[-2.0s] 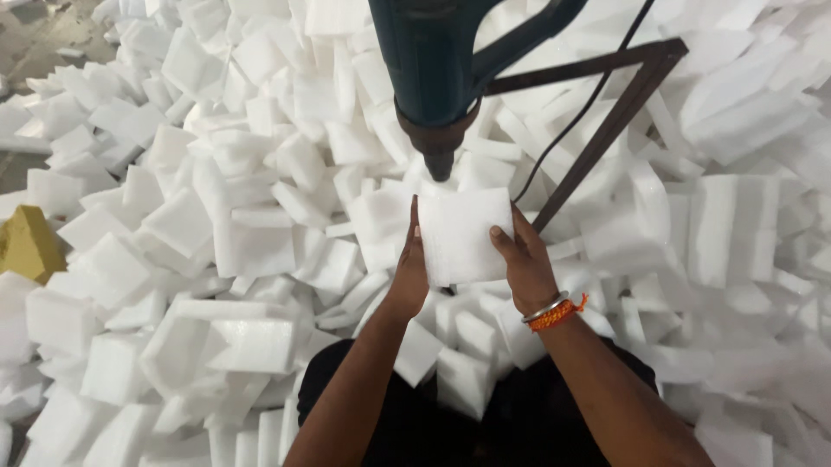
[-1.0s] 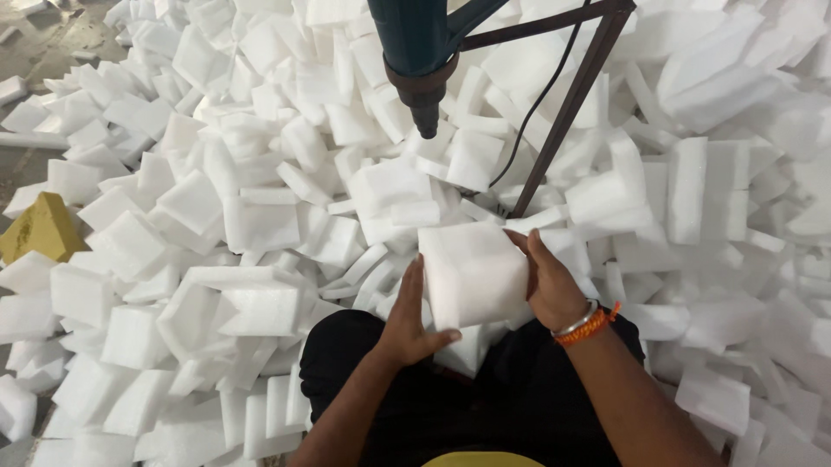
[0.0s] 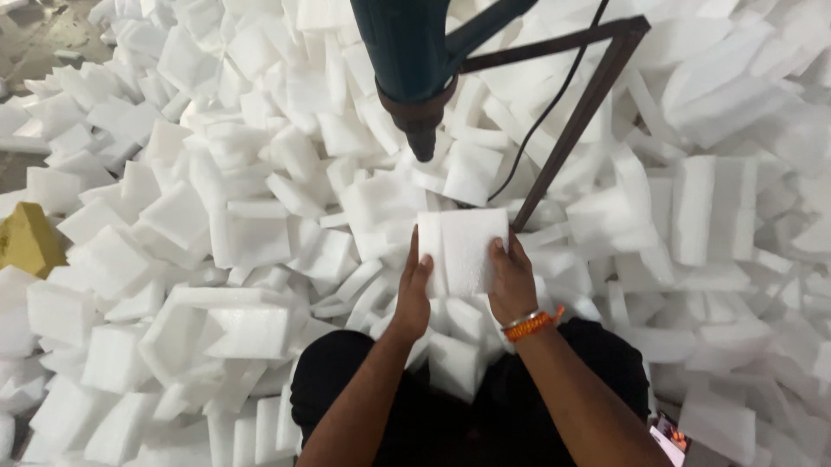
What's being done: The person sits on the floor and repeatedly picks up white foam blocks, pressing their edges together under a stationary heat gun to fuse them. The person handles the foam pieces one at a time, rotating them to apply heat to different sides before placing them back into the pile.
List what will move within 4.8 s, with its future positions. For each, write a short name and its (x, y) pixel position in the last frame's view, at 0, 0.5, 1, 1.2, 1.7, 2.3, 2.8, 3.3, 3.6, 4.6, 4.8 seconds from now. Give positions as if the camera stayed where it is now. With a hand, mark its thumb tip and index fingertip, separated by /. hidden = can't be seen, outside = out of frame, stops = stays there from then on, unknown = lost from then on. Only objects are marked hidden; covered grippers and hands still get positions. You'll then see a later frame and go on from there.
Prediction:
white foam corner piece: (464, 252) (454, 150) (450, 203) (455, 234) (464, 276) (441, 272) (441, 232) (431, 204) (422, 224) (426, 221) (423, 213)
left hand: (428, 254)/(419, 225) (398, 146)/(407, 132) (405, 205)/(400, 172) (411, 239)/(407, 207) (421, 286)/(414, 250) (412, 287)/(409, 276) (406, 225)/(396, 207) (391, 195)/(385, 178) (393, 227)/(381, 205) (400, 209)/(388, 190) (397, 198)/(389, 178)
right hand: (498, 237)/(485, 222) (480, 129)/(473, 116) (473, 183)/(479, 162) (475, 220)/(480, 194) (487, 265)/(489, 238) (485, 288)/(517, 241) (479, 227)/(476, 210) (465, 198)/(469, 179) (451, 222)/(452, 200) (457, 199)/(473, 176) (455, 191)/(471, 164)

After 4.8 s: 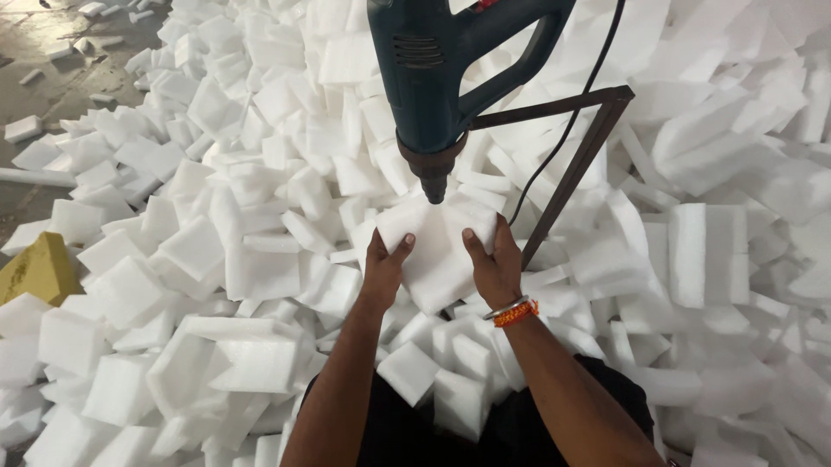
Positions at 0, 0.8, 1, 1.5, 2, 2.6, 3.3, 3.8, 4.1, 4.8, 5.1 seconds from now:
white foam corner piece: (435, 250) (438, 297) (372, 344) hidden hidden hidden hidden hidden hidden hidden hidden
L-shaped white foam piece: (408, 372) (408, 372) (408, 372) (408, 372) (408, 372) (413, 374) (526, 370) (536, 358) (524, 356) (483, 348) (484, 350)
flat white foam square: hidden hidden hidden hidden hidden (411, 331) (411, 331) (428, 345) (413, 329) (463, 387) (451, 378)
left hand: (411, 235)/(403, 217) (416, 299)/(384, 257) (334, 344)/(308, 300) outside (338, 352)/(323, 333) (409, 372)/(393, 342) (432, 410)/(429, 375) (427, 351)/(414, 313) (412, 353)/(397, 331) (446, 396)/(442, 379) (435, 387)/(438, 379)
right hand: (467, 231)/(481, 207) (463, 293)/(482, 258) (462, 328)/(462, 291) (479, 322)/(481, 320) (506, 372)/(504, 365) (484, 378)/(486, 369) (554, 360)/(535, 342) (560, 351)/(549, 334) (546, 360)/(535, 337) (633, 405)/(636, 399) outside

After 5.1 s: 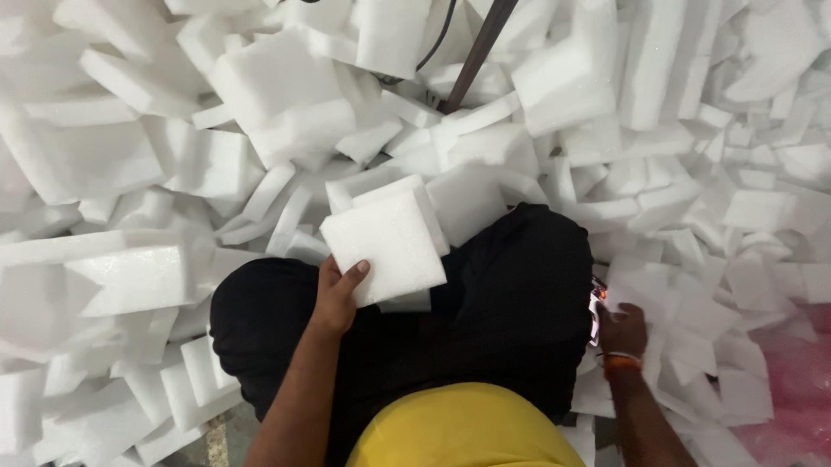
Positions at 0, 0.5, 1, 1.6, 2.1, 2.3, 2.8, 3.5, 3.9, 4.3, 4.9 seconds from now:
L-shaped white foam piece: (418, 201) (420, 199) (416, 203) (426, 205) (428, 208) (428, 208) (431, 209) (428, 215) (427, 217) (420, 226) (407, 242)
flat white foam square: (383, 249) (385, 248) (386, 254) (393, 256) (393, 255) (393, 257) (392, 252) (391, 255) (390, 258) (393, 256) (357, 275)
smartphone with lit screen: (597, 309) (597, 317) (596, 322) (618, 342) (623, 334) (618, 337) (635, 313) (621, 316) (610, 305) (618, 300) (607, 291)
left hand: (366, 260)/(368, 246) (368, 264)/(370, 251) (370, 267)/(368, 249) (374, 270)/(378, 253) (375, 272)/(374, 255) (376, 274)/(377, 258) (372, 271)/(372, 255) (371, 273)/(371, 256) (371, 275)/(369, 259) (375, 273)/(377, 260) (337, 286)/(350, 255)
right hand: (600, 302)/(622, 303) (600, 309)/(572, 280) (577, 286)/(593, 286) (594, 341)/(627, 330) (603, 336)/(636, 332) (597, 340)/(632, 330) (615, 306)/(644, 301) (603, 314)/(621, 314) (587, 304)/(615, 303) (600, 293)/(631, 292) (433, 278)/(418, 213)

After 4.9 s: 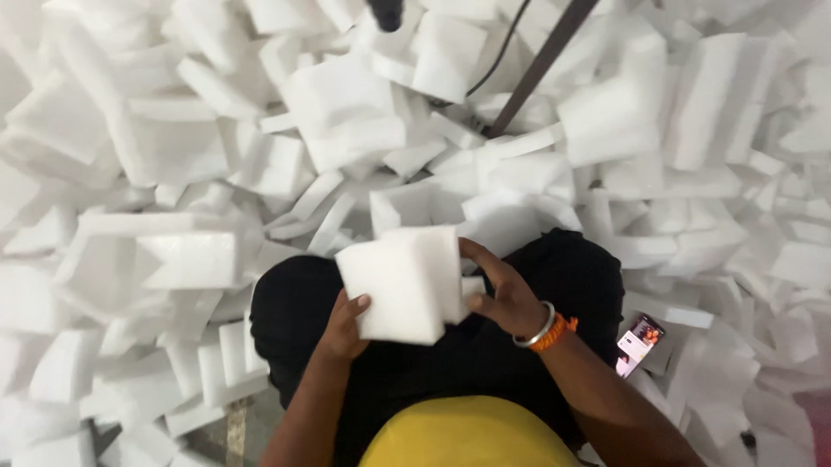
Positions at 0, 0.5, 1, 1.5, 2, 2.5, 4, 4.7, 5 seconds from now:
L-shaped white foam piece: (439, 263) (496, 236) (471, 265) (468, 257) (464, 247) (448, 161) (432, 157) (439, 195) (442, 211)
flat white foam square: (388, 291) (393, 236) (403, 264) (406, 261) (403, 245) (392, 174) (381, 170) (375, 199) (374, 211)
left hand: (368, 299)/(382, 271) (386, 264)/(363, 234) (417, 301)/(390, 213) (424, 275)/(389, 201) (421, 251)/(384, 189) (373, 144)/(412, 142) (357, 147)/(352, 104) (422, 285)/(345, 165) (423, 266)/(343, 159)
right hand: (463, 300)/(453, 236) (518, 265)/(550, 206) (496, 281)/(513, 218) (492, 277)/(510, 217) (491, 259)/(505, 203) (471, 156)/(465, 120) (447, 155)/(470, 102) (486, 160)/(462, 148) (452, 218)/(465, 146)

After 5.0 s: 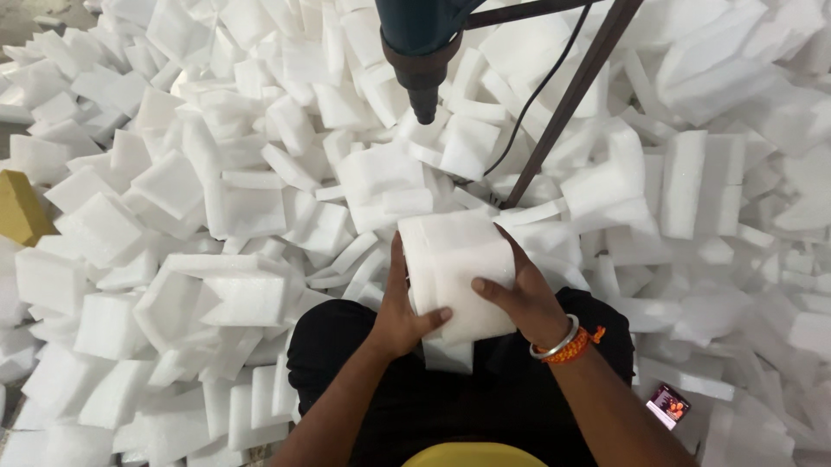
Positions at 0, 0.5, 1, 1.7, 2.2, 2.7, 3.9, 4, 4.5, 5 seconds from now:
L-shaped white foam piece: (467, 275) (467, 272) (465, 252) (456, 134) (458, 132) (460, 205) (455, 223) (451, 208) (449, 117) (417, 212)
flat white foam square: (417, 272) (421, 277) (423, 257) (413, 147) (419, 149) (421, 208) (409, 211) (401, 196) (392, 108) (372, 206)
left hand: (453, 314)/(396, 235) (442, 288)/(405, 239) (423, 249)/(406, 224) (390, 124)/(401, 109) (398, 129)/(397, 116) (410, 205)/(406, 172) (420, 231)/(408, 207) (408, 205)/(402, 193) (383, 116)/(396, 99) (386, 224)/(380, 207)
right hand: (475, 278)/(486, 230) (471, 278)/(488, 220) (469, 255)/(490, 210) (459, 114)/(460, 99) (460, 109)/(459, 95) (461, 190)/(468, 164) (477, 206)/(473, 203) (477, 190)/(470, 190) (476, 87)/(478, 82) (437, 193)/(448, 191)

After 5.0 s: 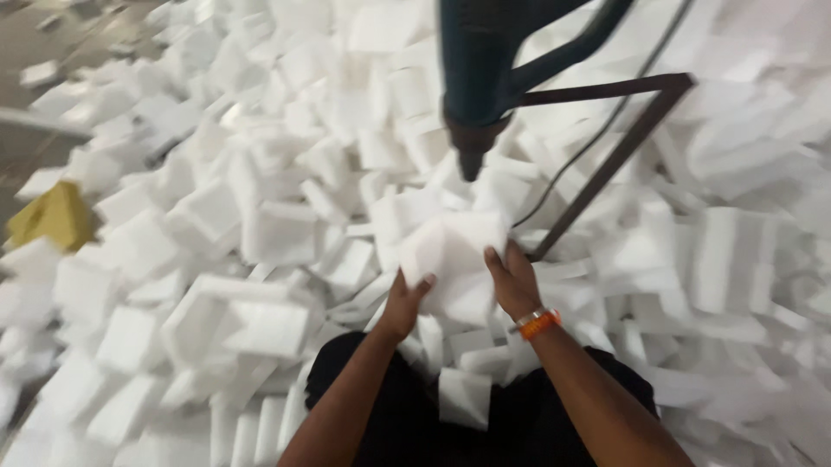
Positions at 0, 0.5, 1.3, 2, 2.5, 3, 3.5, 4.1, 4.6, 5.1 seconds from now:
L-shaped white foam piece: (464, 265) (99, 370) hidden hidden hidden hidden hidden hidden hidden hidden
flat white foam square: (419, 253) (58, 395) hidden hidden hidden hidden hidden hidden hidden hidden
L-shaped white foam piece: (432, 342) (432, 342) (432, 342) (457, 346) (532, 331) (506, 322) (508, 325) (539, 338) (542, 351) (538, 323)
flat white foam square: (387, 285) (387, 285) (387, 285) (387, 285) (378, 288) (385, 287) (391, 333) (468, 341) (468, 360) (473, 344)
left hand: (432, 274)/(425, 254) (134, 384)/(108, 397) (427, 334)/(408, 304) (423, 373)/(431, 371) (375, 306)/(364, 285) (370, 290)/(377, 266) (370, 324)/(381, 308) (464, 358)/(451, 321) (478, 367)/(460, 323) (494, 366)/(450, 303)
right hand: (487, 249)/(496, 246) (508, 302)/(503, 303) (519, 358)/(516, 353) (468, 397)/(464, 369) (578, 348)/(568, 329) (541, 348)/(542, 336) (539, 349)/(534, 322) (532, 371)/(562, 325) (541, 378)/(562, 332) (538, 362)/(557, 315)

